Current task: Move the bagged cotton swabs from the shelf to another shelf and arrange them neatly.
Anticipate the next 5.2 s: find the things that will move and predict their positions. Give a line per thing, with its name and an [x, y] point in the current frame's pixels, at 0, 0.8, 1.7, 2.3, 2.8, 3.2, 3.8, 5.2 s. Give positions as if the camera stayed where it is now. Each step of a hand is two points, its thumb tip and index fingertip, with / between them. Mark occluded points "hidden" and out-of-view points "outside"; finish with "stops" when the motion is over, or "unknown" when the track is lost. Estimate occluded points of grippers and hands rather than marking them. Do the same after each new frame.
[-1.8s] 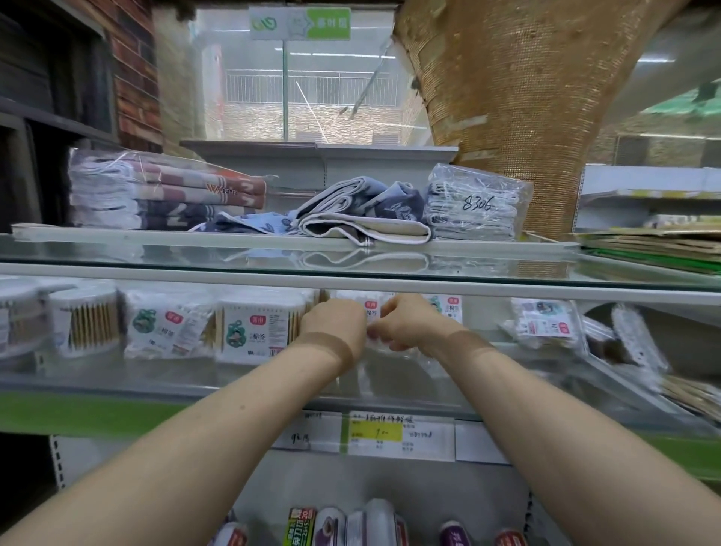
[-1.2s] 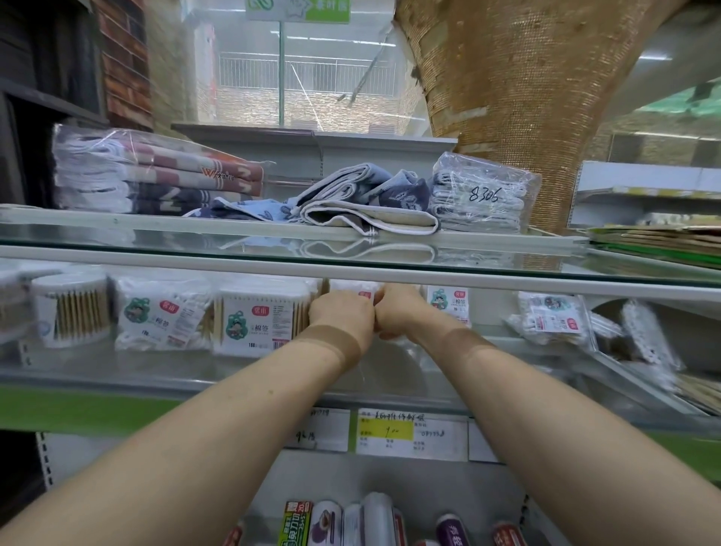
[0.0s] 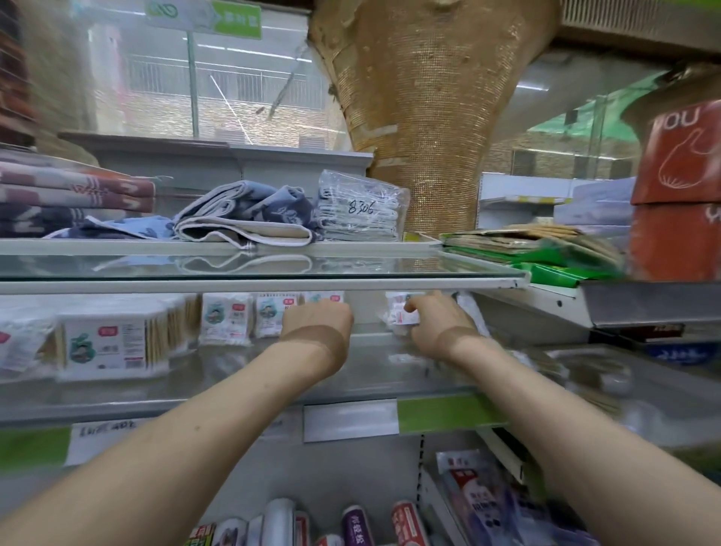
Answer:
small bag of cotton swabs: [403, 310] [397, 313] [329, 334] [326, 364] [320, 375] [298, 340] [302, 327] [269, 316]
left hand: [327, 320]/[335, 325] [319, 324]/[324, 317] [323, 344]/[320, 364] [320, 364]/[329, 360] [310, 369]/[316, 383] [290, 338]/[283, 347] [293, 341]/[285, 337] [258, 329]/[246, 329]
right hand: [417, 325]/[408, 310] [413, 314]/[408, 313] [347, 306]/[342, 347] [351, 314]/[343, 332] [325, 311]/[325, 338] [316, 313]/[324, 340] [304, 340]/[318, 346] [303, 324]/[305, 326]

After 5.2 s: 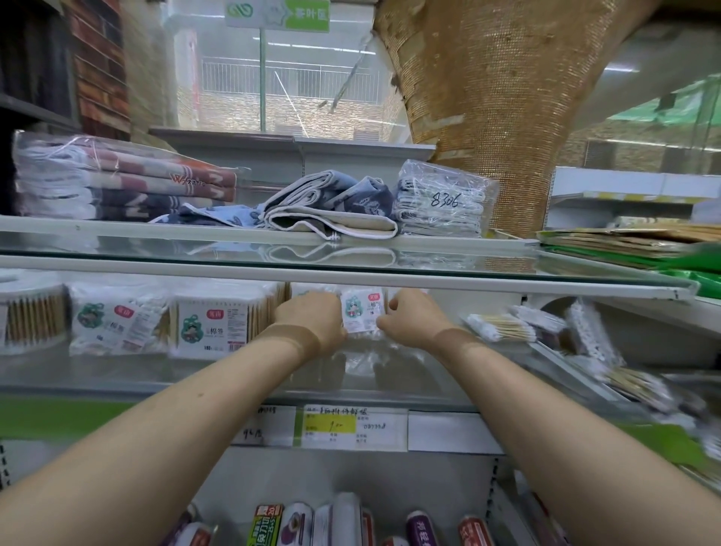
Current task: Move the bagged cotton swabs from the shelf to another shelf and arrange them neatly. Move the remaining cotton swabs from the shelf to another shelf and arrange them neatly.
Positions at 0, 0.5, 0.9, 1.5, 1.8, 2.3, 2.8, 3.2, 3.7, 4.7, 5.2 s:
small bag of cotton swabs: [500, 328] [491, 327] [483, 327] [481, 347] [483, 347] [411, 314] [396, 320] [388, 317] [405, 327] [400, 320] [406, 325]
left hand: [344, 323]/[333, 322] [423, 321]/[410, 319] [434, 326]/[424, 326] [441, 330]/[428, 336] [439, 337]/[425, 338] [403, 314]/[396, 305] [386, 317]/[388, 319] [400, 309]/[387, 310] [390, 344]/[393, 328] [380, 342]/[384, 325] [385, 335]/[383, 334]
right hand: [388, 320]/[394, 324] [476, 326]/[462, 330] [490, 319]/[506, 341] [496, 333]/[506, 342] [485, 353]/[495, 341] [422, 329]/[411, 313] [401, 321]/[425, 296] [388, 303]/[393, 311] [417, 333]/[401, 320] [411, 335]/[404, 323] [416, 326]/[424, 343]

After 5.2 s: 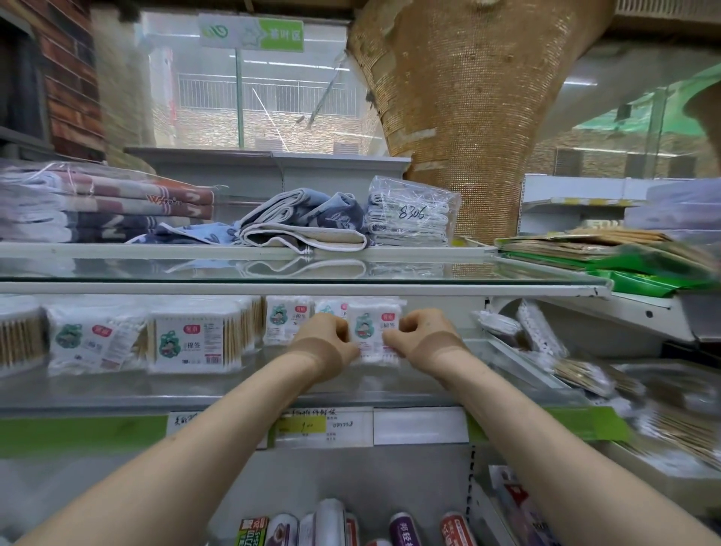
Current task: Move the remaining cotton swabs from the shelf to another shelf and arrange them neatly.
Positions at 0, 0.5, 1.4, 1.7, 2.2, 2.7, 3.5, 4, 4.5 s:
small bag of cotton swabs: [374, 331] [388, 320] [382, 319] [373, 318] [385, 311] stops
small bag of cotton swabs: [541, 330] [541, 330] [541, 330] [541, 330] [541, 330] [547, 311] [512, 321] [428, 332] [381, 334]
left hand: [355, 341]/[355, 340] [334, 328]/[342, 325] [360, 331]/[355, 315] [352, 329]/[353, 317] [387, 323]/[376, 325] [469, 335]/[451, 326] [437, 337]/[421, 331] [400, 342]/[401, 299] [369, 327]/[370, 305]
right hand: [384, 331]/[391, 346] [410, 320]/[409, 325] [397, 321]/[401, 326] [382, 329]/[375, 330] [411, 323]/[405, 332] [531, 347]/[508, 324] [507, 341]/[504, 322] [449, 362]/[447, 366] [411, 349]/[391, 350]

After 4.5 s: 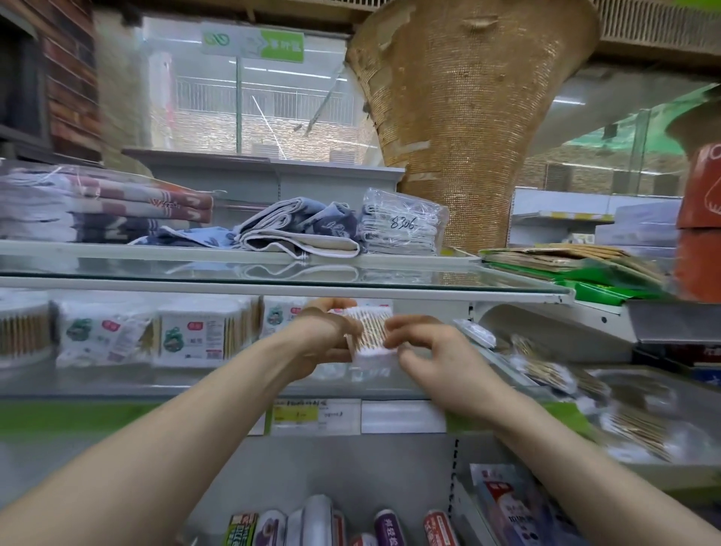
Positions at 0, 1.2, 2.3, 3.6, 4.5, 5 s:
small bag of cotton swabs: [370, 332] [366, 327] [347, 329] [282, 316] [279, 323] [279, 323]
left hand: [359, 328]/[361, 308] [347, 305]/[352, 321] [337, 353]/[333, 336] [281, 338]/[287, 333] [357, 330]/[362, 332] [456, 343]/[454, 344]
right hand: [397, 348]/[379, 349] [369, 337]/[366, 332] [362, 330]/[370, 337] [309, 336]/[301, 346] [376, 324]/[385, 347] [487, 343]/[490, 361]

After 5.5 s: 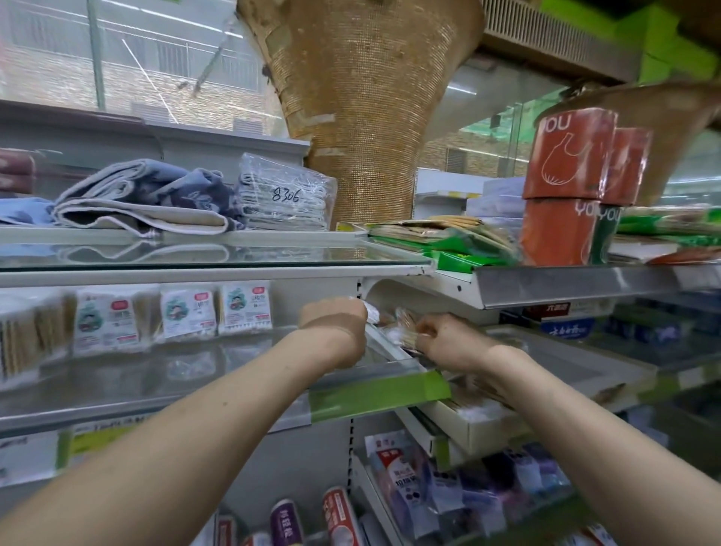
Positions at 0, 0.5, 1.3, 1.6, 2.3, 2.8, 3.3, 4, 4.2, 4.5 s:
small bag of cotton swabs: [410, 331] [408, 333] [280, 318] [236, 329] [241, 321] [235, 328] [229, 334] [239, 332] [237, 335] [236, 328]
left hand: [355, 324]/[354, 326] [338, 323]/[333, 325] [255, 294]/[259, 315] [226, 304]/[226, 310] [239, 318]/[224, 321] [218, 307]/[223, 320] [237, 312]/[221, 316] [239, 328]/[246, 324] [225, 300]/[231, 300] [217, 298]/[220, 293]
right hand: [412, 337]/[411, 340] [408, 353]/[425, 342] [281, 325]/[288, 303] [237, 327]/[226, 324] [212, 336]/[222, 307] [232, 322]/[223, 325] [218, 327]/[226, 332] [259, 298]/[251, 299] [252, 300]/[244, 300] [243, 324]/[241, 317]

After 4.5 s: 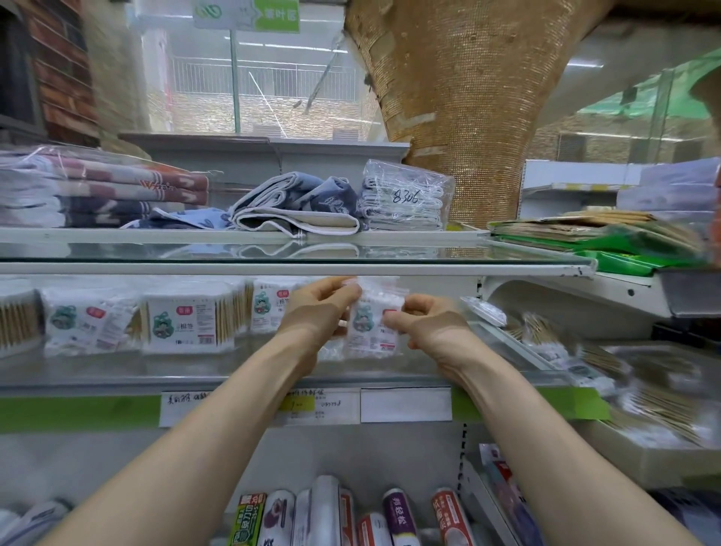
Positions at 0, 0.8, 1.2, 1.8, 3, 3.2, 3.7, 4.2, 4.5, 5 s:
small bag of cotton swabs: [374, 320] [343, 310] [337, 308] stops
small bag of cotton swabs: [486, 312] [486, 312] [486, 312] [486, 312] [482, 307] [477, 308] [491, 315] [500, 325] [494, 354] [472, 389]
left hand: [361, 291]/[362, 287] [326, 309]/[318, 313] [318, 318]/[316, 314] [313, 315]/[312, 320] [464, 319]/[454, 321] [459, 323]/[450, 323] [460, 330]/[445, 328] [485, 313]/[467, 351] [511, 316]/[495, 399] [467, 426]/[456, 436]
right hand: [383, 316]/[382, 310] [353, 314]/[358, 318] [352, 311]/[354, 317] [350, 317]/[356, 315] [483, 308]/[508, 322] [479, 312]/[504, 321] [503, 323]/[509, 324] [525, 338]/[525, 338] [507, 391]/[518, 391] [499, 402]/[498, 339]

